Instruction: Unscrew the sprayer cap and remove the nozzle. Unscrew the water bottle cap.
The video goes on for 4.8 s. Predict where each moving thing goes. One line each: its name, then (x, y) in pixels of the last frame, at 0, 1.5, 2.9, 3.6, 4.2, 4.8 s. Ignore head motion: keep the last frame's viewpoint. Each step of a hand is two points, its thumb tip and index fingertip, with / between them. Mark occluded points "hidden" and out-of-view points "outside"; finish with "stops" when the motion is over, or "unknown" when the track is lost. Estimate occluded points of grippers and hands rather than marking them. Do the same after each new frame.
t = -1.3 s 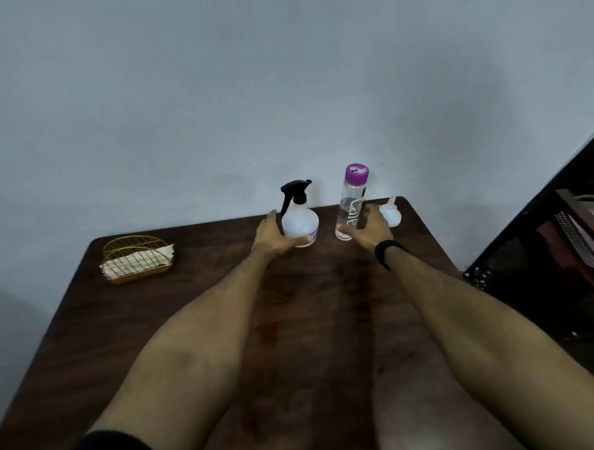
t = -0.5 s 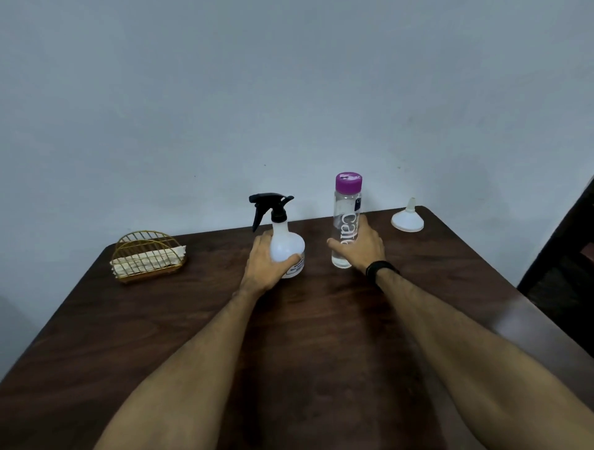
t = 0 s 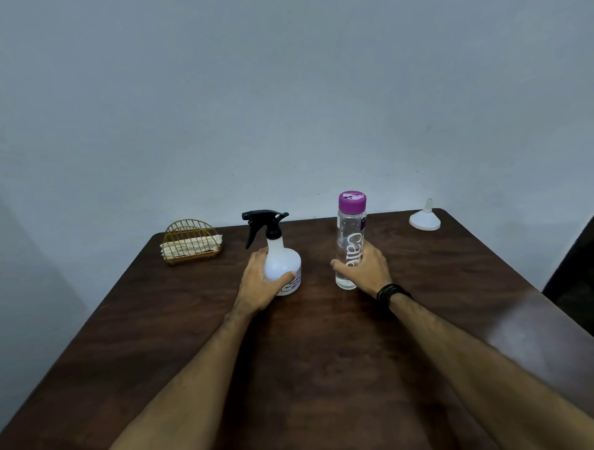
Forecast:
white spray bottle body: (283, 267) (280, 280) (271, 279) (269, 290) (301, 288) (301, 288)
black spray nozzle with tube: (265, 221) (270, 231) (173, 132) (213, 294) stops
left hand: (294, 272)/(274, 249) (288, 246)/(275, 243) (192, 152)/(199, 155) (211, 298)/(199, 300) (286, 226)/(270, 208) (366, 210)/(352, 187)
right hand: (332, 263)/(345, 251) (262, 283)/(278, 261) (260, 285)/(279, 260) (260, 286)/(280, 263) (335, 250)/(375, 236) (334, 253)/(353, 235)

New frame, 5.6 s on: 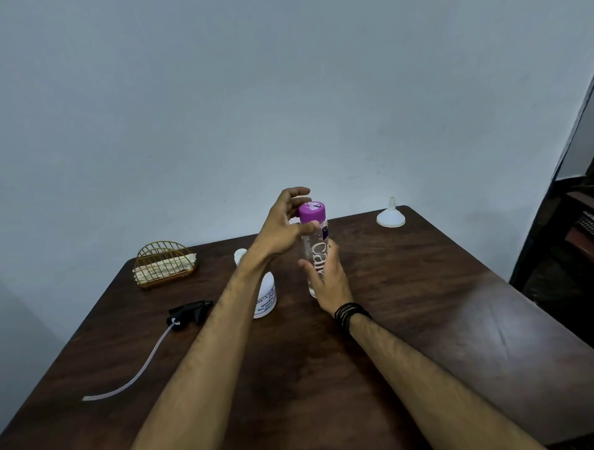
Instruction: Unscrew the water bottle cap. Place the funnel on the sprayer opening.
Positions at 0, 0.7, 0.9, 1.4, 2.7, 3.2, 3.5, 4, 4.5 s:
clear water bottle: (316, 253) (317, 253) (316, 252) (317, 248) (319, 250) (324, 236) (326, 233) (326, 233) (325, 238)
purple bottle cap: (312, 212) (311, 210) (312, 209) (239, 203) (187, 350) stops
white plastic funnel: (391, 216) (391, 216) (391, 216) (391, 216) (391, 216) (391, 216) (392, 215) (381, 226) (367, 249)
left hand: (316, 228)/(305, 194) (320, 226)/(304, 186) (323, 217)/(313, 191) (259, 198)/(241, 190) (340, 294)/(302, 268) (343, 265)/(324, 258) (345, 262)/(327, 254) (346, 262)/(328, 253) (345, 271)/(326, 264)
right hand: (300, 259)/(322, 239) (300, 259)/(323, 238) (300, 259)/(323, 238) (302, 260)/(323, 239) (354, 251)/(352, 256) (383, 241)/(400, 231) (381, 223)/(406, 211) (373, 235)/(384, 221) (356, 259)/(371, 242)

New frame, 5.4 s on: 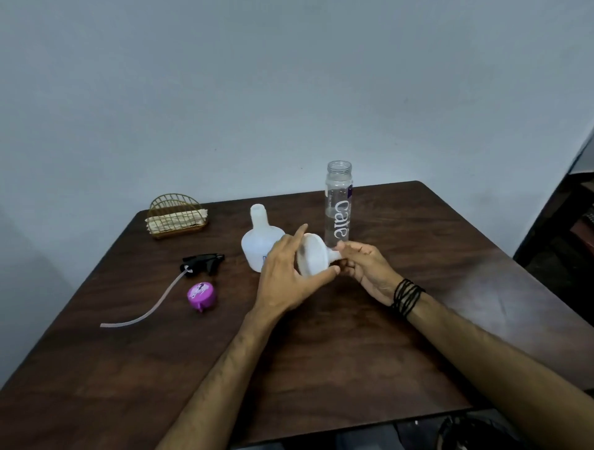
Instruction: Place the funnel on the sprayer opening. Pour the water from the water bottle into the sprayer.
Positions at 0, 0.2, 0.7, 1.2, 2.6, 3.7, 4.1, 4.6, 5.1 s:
white spray bottle body: (259, 244) (259, 244) (259, 244) (259, 244) (288, 253) (304, 257) stops
clear water bottle: (338, 206) (338, 206) (338, 206) (338, 206) (348, 210) (346, 172) (346, 170) (350, 168) (351, 166)
white plastic funnel: (315, 255) (286, 240) (245, 200) (246, 180) (274, 193) (288, 196) stops
left hand: (336, 268)/(305, 223) (309, 250)/(272, 210) (265, 218)/(263, 219) (266, 196)/(258, 202) (284, 212)/(282, 212) (299, 215)/(302, 216) stops
right hand: (338, 245)/(328, 252) (308, 249)/(304, 253) (281, 229)/(281, 227) (332, 224)/(356, 210) (327, 234)/(346, 216) (366, 189)/(357, 165) (366, 182)/(360, 161) (370, 179)/(364, 157) (375, 177)/(364, 154)

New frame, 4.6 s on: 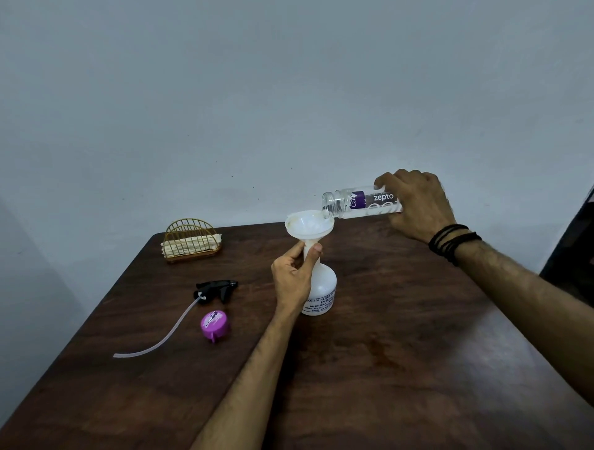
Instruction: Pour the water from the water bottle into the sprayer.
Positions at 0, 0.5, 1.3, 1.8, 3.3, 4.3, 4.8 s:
clear water bottle: (370, 201) (371, 199) (372, 198) (374, 197) (374, 187) (361, 169) (375, 200)
right hand: (388, 210)/(382, 189) (393, 209)/(382, 187) (396, 207)/(382, 183) (396, 204)/(384, 181) (402, 191)/(383, 170) (393, 147)/(359, 143) (381, 233)/(376, 205)

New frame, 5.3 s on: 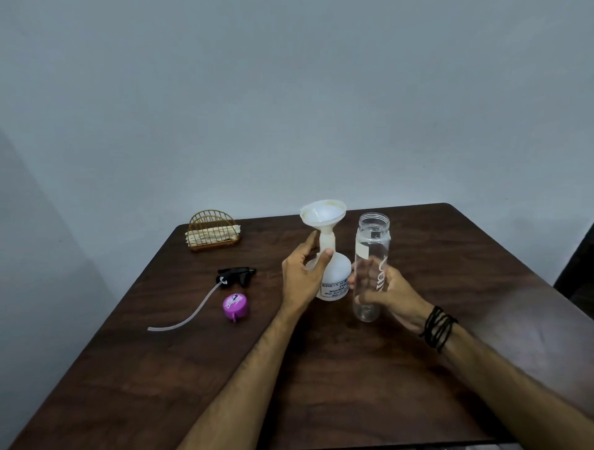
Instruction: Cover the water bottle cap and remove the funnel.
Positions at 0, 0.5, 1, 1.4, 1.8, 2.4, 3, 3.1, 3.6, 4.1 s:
clear water bottle: (370, 267) (315, 279) (281, 273) (279, 272) (288, 277) (292, 280) (298, 280) (302, 281) (358, 285) (395, 263)
purple bottle cap: (235, 305) (241, 298) (236, 215) (262, 226) (278, 229) (283, 233) (290, 233) (294, 234) (361, 235) (400, 215)
left hand: (328, 249)/(315, 233) (258, 296)/(239, 282) (244, 214)/(244, 215) (282, 235)/(272, 221) (288, 251)/(276, 212) (288, 232)/(284, 220) (301, 238)/(289, 222) (305, 238)/(294, 226) (310, 244)/(312, 252) (338, 228)/(328, 233)
right hand: (356, 305)/(352, 270) (306, 317)/(301, 284) (277, 307)/(274, 272) (271, 307)/(270, 266) (280, 309)/(278, 271) (280, 308)/(279, 272) (285, 308)/(283, 271) (287, 308)/(287, 270) (345, 314)/(345, 279) (379, 289)/(381, 263)

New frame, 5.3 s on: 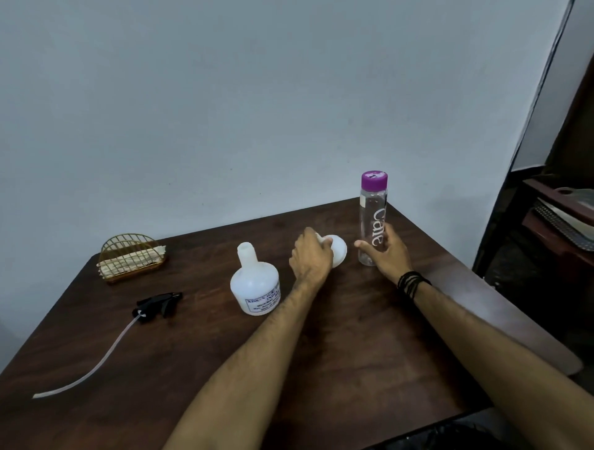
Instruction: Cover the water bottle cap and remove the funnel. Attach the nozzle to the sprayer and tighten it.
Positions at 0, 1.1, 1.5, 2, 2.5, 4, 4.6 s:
black spray nozzle with tube: (158, 305) (158, 305) (158, 305) (158, 305) (158, 305) (154, 166) (171, 122)
clear water bottle: (372, 224) (362, 182) stops
purple bottle cap: (374, 181) (363, 148) stops
white plastic funnel: (334, 250) (330, 214) stops
left hand: (329, 237)/(316, 239) (337, 218)/(316, 209) (340, 224)/(303, 213) (340, 260)/(327, 249) (299, 316)/(296, 311) (167, 186)/(167, 179) (179, 142)/(180, 140)
right hand: (355, 243)/(371, 227) (352, 206)/(364, 201) (358, 211)/(382, 202) (341, 248)/(345, 234) (295, 261)/(294, 253) (259, 244)/(261, 230) (243, 223)/(243, 224)

